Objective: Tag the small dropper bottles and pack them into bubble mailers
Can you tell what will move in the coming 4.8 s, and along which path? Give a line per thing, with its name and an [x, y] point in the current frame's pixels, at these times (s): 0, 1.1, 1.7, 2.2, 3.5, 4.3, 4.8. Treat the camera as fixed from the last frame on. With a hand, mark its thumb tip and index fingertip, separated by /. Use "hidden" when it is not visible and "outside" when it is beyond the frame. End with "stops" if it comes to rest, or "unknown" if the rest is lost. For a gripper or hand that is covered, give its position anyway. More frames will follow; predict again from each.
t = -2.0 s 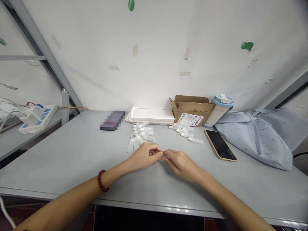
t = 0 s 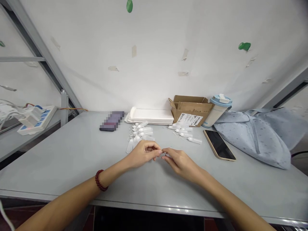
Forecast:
small translucent dropper bottle: [166, 155] [168, 156] [170, 154] [170, 156] [168, 161] [145, 130] [147, 130]
left hand: [162, 152]/[161, 155] [161, 154]/[162, 158] [160, 149]/[160, 154] [161, 151]/[162, 155] [163, 159]/[164, 163] [140, 133]/[137, 138] [135, 128]/[135, 129]
right hand: [164, 157]/[160, 154] [165, 158]/[160, 150] [167, 156]/[161, 145] [166, 158]/[160, 146] [166, 162]/[158, 151] [178, 139]/[174, 134] [186, 136]/[183, 132]

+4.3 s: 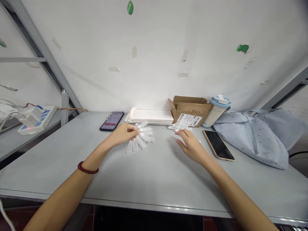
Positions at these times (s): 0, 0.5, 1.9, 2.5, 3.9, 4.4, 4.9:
small translucent dropper bottle: [184, 134] [184, 134] [170, 149] [167, 151] stops
left hand: [140, 133]/[137, 138] [135, 128]/[136, 129] [159, 148]/[158, 152] [162, 148]/[160, 154] [162, 147]/[159, 154] [163, 151]/[160, 156] [161, 150]/[159, 155]
right hand: [178, 140]/[174, 135] [186, 137]/[182, 132] [170, 144]/[166, 142] [167, 147]/[164, 144] [167, 147]/[163, 145] [165, 150]/[162, 149] [165, 150]/[163, 146]

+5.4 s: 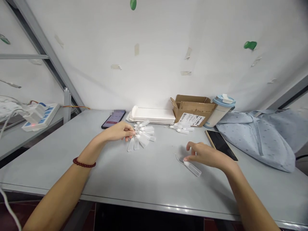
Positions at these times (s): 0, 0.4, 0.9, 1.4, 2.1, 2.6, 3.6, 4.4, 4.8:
small translucent dropper bottle: [193, 168] [192, 168] [176, 152] [170, 152] [170, 152] [169, 153] [168, 158] [165, 151] [145, 123]
left hand: [137, 134]/[132, 139] [135, 136]/[129, 140] [133, 127]/[130, 132] [157, 147]/[160, 142] [163, 150]/[163, 155] [165, 150]/[163, 156] [165, 156]/[163, 162] [161, 148]/[158, 153] [140, 122]/[139, 126]
right hand: [186, 158]/[188, 154] [186, 168]/[188, 164] [175, 154]/[174, 154] [171, 154]/[164, 151] [170, 153]/[164, 147] [169, 154]/[163, 148] [167, 158]/[161, 150] [167, 153]/[164, 143] [178, 140]/[176, 134]

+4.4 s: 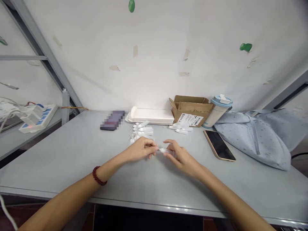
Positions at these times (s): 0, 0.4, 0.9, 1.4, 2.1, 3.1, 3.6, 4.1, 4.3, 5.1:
small translucent dropper bottle: [164, 151] [144, 124] [143, 125] [144, 126] hidden hidden hidden hidden hidden hidden
small translucent dropper bottle: [182, 132] [182, 132] [182, 132] [181, 131] [175, 137] [172, 140] [171, 141] [171, 142] [170, 145] [169, 146]
left hand: [160, 149]/[157, 154] [139, 123]/[138, 127] [135, 125]/[136, 128] [138, 125]/[140, 125] [145, 131]/[148, 132] [157, 145]/[159, 149] [155, 143]/[155, 146] [157, 145]/[157, 149] stops
right hand: [166, 153]/[163, 143] [177, 140]/[175, 134] [182, 139]/[179, 132] [182, 138]/[181, 132] [176, 138]/[175, 136] [177, 135]/[175, 140] [176, 136]/[174, 142] [176, 137]/[174, 142] [174, 139]/[172, 145] [173, 140]/[171, 147]

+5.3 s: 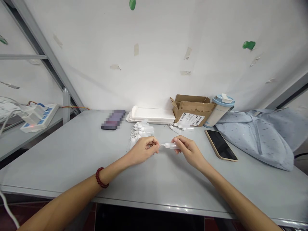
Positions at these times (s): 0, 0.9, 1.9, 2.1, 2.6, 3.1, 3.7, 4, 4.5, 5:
right hand: [175, 139]/[172, 146] [175, 139]/[173, 147] [174, 140]/[173, 149] [174, 140]/[173, 149] [173, 141]/[171, 151] [171, 142]/[171, 151] [171, 144]/[168, 144] [170, 146]/[167, 148] [169, 147]/[166, 148] [170, 144]/[168, 145]

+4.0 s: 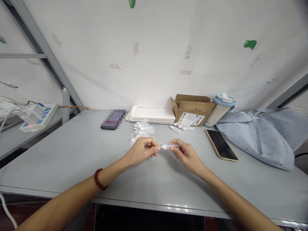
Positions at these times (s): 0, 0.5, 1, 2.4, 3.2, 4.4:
small translucent dropper bottle: [168, 146] [168, 148] [168, 144] [146, 127] stops
small translucent dropper bottle: [176, 130] [176, 130] [176, 130] [177, 130] [178, 134] [167, 141]
left hand: [161, 149]/[158, 153] [161, 149]/[158, 153] [161, 146]/[159, 149] [137, 124]/[137, 130] [130, 123]/[132, 123] [155, 140]/[156, 145]
right hand: [170, 147]/[167, 148] [169, 147]/[167, 148] [170, 144]/[168, 145] [176, 138]/[173, 134] [178, 136]/[175, 137] [173, 141]/[170, 141]

